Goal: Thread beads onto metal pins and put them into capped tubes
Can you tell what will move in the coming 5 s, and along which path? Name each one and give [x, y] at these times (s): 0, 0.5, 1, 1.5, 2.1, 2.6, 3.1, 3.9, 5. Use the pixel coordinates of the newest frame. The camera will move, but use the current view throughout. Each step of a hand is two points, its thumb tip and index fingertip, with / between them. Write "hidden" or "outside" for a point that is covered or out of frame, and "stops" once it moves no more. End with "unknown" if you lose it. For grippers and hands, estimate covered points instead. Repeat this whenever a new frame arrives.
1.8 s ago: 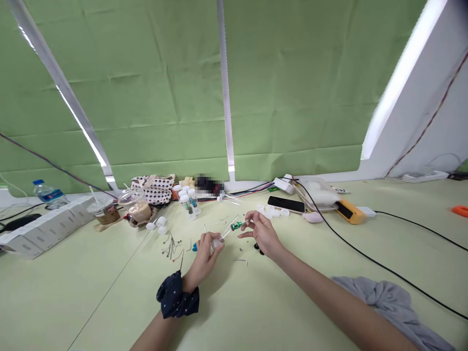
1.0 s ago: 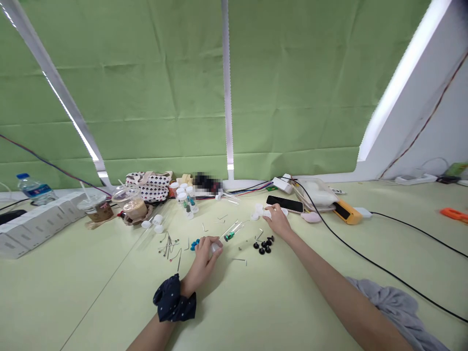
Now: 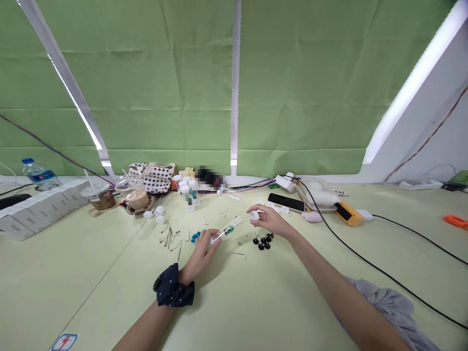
clear plastic tube: [226, 230] [226, 230] [227, 231] [230, 233] [232, 238] [235, 242] [236, 243] [231, 250] [177, 199]
pin with green bead: [229, 230] [228, 230] [230, 231] [233, 234] [236, 237] [236, 244] [237, 247] [232, 252] [179, 201]
white tube cap: [254, 215] [255, 216] [255, 217] [255, 217] [252, 222] [251, 227] [253, 228] hidden [174, 187]
short metal hex key: [258, 233] [259, 232] [260, 218] [247, 219] hidden hidden hidden hidden hidden
left hand: [219, 240]/[222, 235] [219, 240]/[221, 236] [220, 241]/[222, 238] [223, 243]/[225, 239] [226, 247]/[228, 243] [230, 252]/[231, 247] [231, 253]/[232, 249] [234, 258]/[235, 247] [181, 207]/[174, 198]
right hand: [253, 223]/[249, 214] [261, 225]/[263, 225] [262, 211]/[262, 213] [247, 215]/[247, 218] [243, 218]/[244, 224] [242, 224]/[241, 226] [247, 223]/[243, 220] [236, 239]/[226, 232] [258, 211]/[256, 214]

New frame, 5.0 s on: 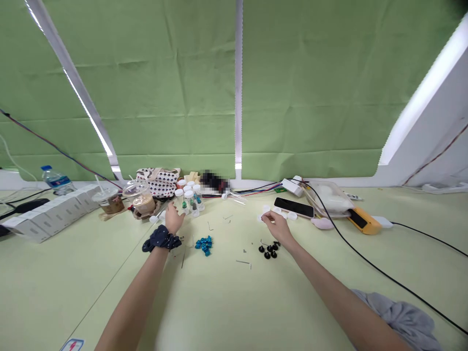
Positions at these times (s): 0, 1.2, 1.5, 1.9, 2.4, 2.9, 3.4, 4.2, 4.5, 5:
metal pin: hidden hidden hidden hidden hidden hidden [231, 236] [244, 234] [244, 236] [243, 238]
left hand: [186, 212]/[179, 203] [206, 240]/[207, 238] [192, 227]/[192, 226] [179, 236]/[179, 234] [187, 236]/[186, 237] unknown
right hand: [264, 217]/[262, 220] [256, 235]/[256, 237] [256, 235]/[255, 238] [256, 235]/[255, 238] [256, 235]/[255, 237] [256, 235]/[255, 237] [234, 246]/[234, 238] [249, 229]/[244, 230] stops

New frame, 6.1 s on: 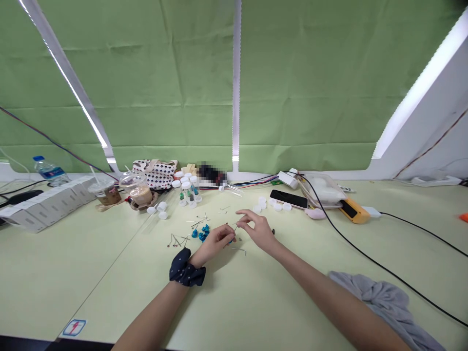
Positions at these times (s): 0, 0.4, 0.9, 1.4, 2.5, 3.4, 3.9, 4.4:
metal hex key: [241, 251] [235, 252] [248, 231] [257, 227] [258, 233] hidden hidden hidden
metal pin: [235, 229] [221, 215] [222, 215] [229, 219] stops
left hand: [234, 234]/[236, 237] [222, 222]/[224, 224] [224, 223]/[225, 226] [230, 228]/[232, 232] stops
right hand: [240, 221]/[237, 218] [238, 251]/[238, 252] [247, 228]/[244, 230] [262, 226]/[257, 229] [270, 236]/[260, 237] [270, 237]/[263, 239] stops

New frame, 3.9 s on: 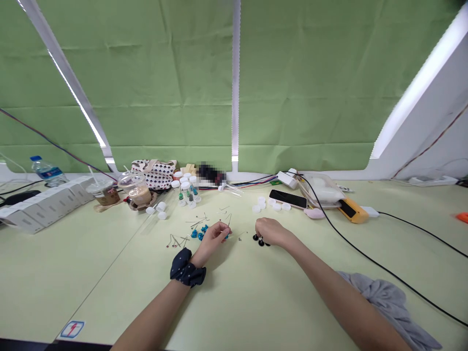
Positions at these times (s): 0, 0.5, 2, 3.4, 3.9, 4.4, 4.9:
left hand: [230, 229]/[231, 232] [230, 229]/[231, 232] [231, 233]/[233, 227] stops
right hand: [270, 237]/[264, 239] [269, 236]/[263, 238] [240, 227]/[232, 228] [241, 226]/[239, 232] stops

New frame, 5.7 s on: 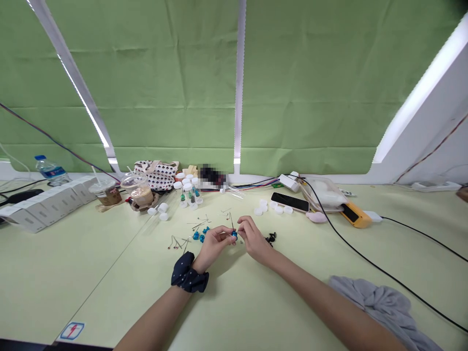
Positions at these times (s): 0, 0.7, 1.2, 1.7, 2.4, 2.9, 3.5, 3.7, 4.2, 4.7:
metal hex key: hidden hidden hidden hidden [237, 231] [235, 236] [235, 251] [237, 251] [241, 253] [241, 253]
metal pin: [232, 222] [233, 222] [236, 225] [233, 221] [232, 221] [234, 223] [222, 218] stops
blue bead: [235, 235] [235, 235] [237, 237] [233, 234] [231, 232] [233, 235] [225, 227] stops
left hand: [235, 239]/[234, 233] [237, 239]/[236, 234] [237, 242]/[237, 236] [235, 239]/[234, 233] [233, 236]/[233, 231] [234, 238]/[236, 233] [226, 227]/[227, 223] stops
right hand: [242, 232]/[239, 234] [241, 231]/[239, 236] [242, 230]/[240, 236] [240, 232]/[238, 234] [239, 231]/[238, 235] [241, 234]/[237, 238] [242, 251]/[241, 254] [242, 250]/[241, 254] [245, 245]/[247, 245] [266, 239]/[263, 239]

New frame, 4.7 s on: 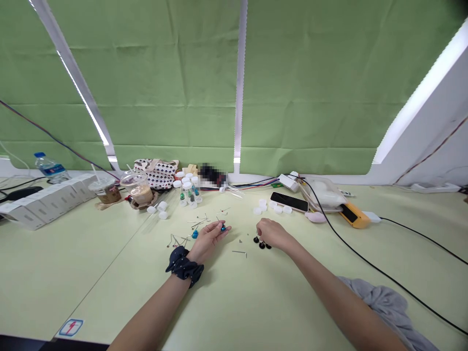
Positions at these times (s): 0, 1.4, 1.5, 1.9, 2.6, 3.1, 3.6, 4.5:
metal pin: [220, 220] [225, 229] stops
blue bead: [223, 228] [231, 231] stops
black bead: [260, 237] [238, 231] [238, 230] [237, 229] [239, 230] [239, 232] [238, 231] [237, 227]
left hand: [222, 225]/[224, 223] [227, 231]/[228, 231] stops
right hand: [265, 238]/[262, 238] [235, 237]/[235, 233] [235, 236]/[235, 231] [236, 233]/[238, 229] [235, 235]/[240, 231] [239, 226]/[240, 229] stops

